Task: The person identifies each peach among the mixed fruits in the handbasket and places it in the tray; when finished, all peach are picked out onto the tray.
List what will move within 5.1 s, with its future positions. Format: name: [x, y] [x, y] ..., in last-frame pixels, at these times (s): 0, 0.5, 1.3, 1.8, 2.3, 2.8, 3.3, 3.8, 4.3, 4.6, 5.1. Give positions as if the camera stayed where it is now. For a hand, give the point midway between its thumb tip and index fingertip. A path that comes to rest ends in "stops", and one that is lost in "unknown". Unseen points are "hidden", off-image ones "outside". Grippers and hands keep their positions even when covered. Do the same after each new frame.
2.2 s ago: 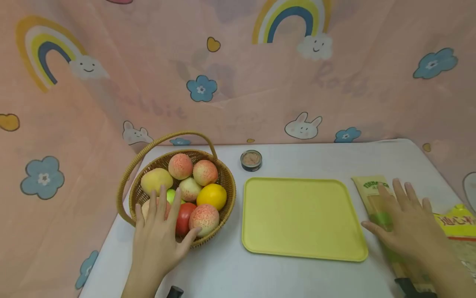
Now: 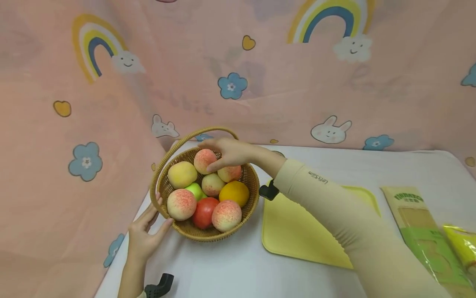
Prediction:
small speckled pink peach: [205, 161] [205, 161] [205, 159] [205, 159] [202, 158] [196, 155] [210, 161] [251, 163] [283, 173] [287, 179] [287, 182]
right hand: [209, 157] [207, 152] [211, 156] [211, 157] [208, 157] [202, 155] [215, 163] [257, 167] [288, 175] [291, 180] [291, 183]

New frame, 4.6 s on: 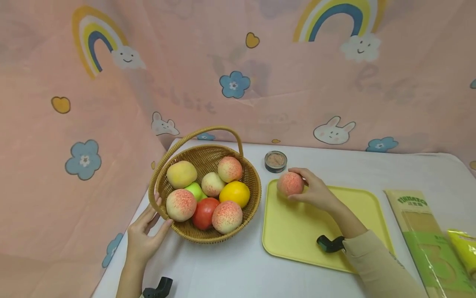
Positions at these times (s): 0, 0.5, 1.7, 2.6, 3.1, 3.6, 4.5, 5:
yellow peach with red tip: [181, 174] [181, 174] [181, 174] [181, 174] [182, 174] [183, 174] [182, 165] [204, 165]
right hand: [294, 183] [293, 186] [278, 170] [214, 161] [189, 166] [188, 170] [189, 161] [212, 162]

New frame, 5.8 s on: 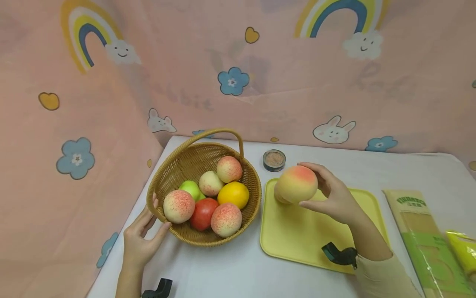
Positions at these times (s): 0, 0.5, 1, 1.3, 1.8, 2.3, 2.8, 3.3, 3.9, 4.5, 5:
yellow peach with red tip: [297, 185] [329, 192] stops
right hand: [306, 183] [332, 189] [329, 192] [332, 192] [334, 188] [326, 185] [282, 186] [230, 174] [198, 184] [188, 200] [186, 203]

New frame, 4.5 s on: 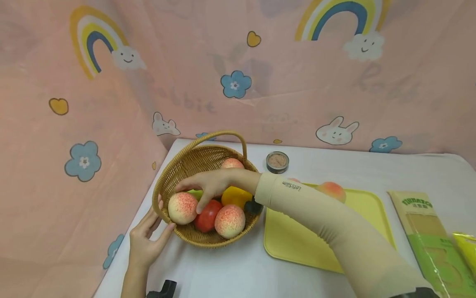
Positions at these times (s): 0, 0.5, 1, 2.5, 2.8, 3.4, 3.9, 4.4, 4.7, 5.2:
large speckled pink peach: [183, 208] [182, 208] [189, 199] [339, 195] [364, 194] [371, 203] stops
right hand: [193, 201] [191, 204] [194, 199] [343, 190] [369, 189] [376, 198] [377, 198] [380, 193] [381, 189] [339, 193]

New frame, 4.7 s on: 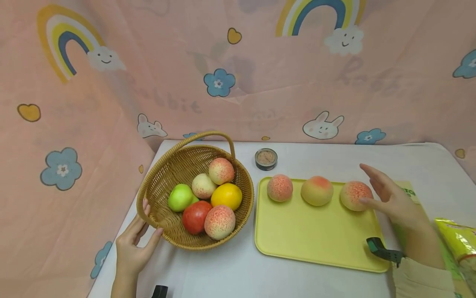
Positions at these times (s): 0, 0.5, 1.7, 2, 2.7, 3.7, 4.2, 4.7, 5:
large speckled pink peach: [219, 223] [219, 223] [219, 223] [220, 222] [220, 223] [231, 203] [274, 198] [284, 219] [283, 224]
right hand: [366, 182] [325, 188] [228, 209] [229, 211] [228, 219] [235, 200] [279, 196] [289, 215] [287, 220]

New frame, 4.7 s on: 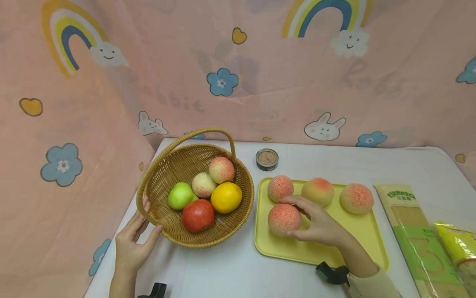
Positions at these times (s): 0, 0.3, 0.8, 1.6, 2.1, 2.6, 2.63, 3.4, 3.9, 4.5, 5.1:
large speckled pink peach: [284, 220] [283, 224] [280, 228] stops
right hand: [289, 216] [287, 220] [283, 223] [286, 215] [265, 190] [232, 173] [232, 173] [224, 168] [223, 171] [222, 166] [220, 171]

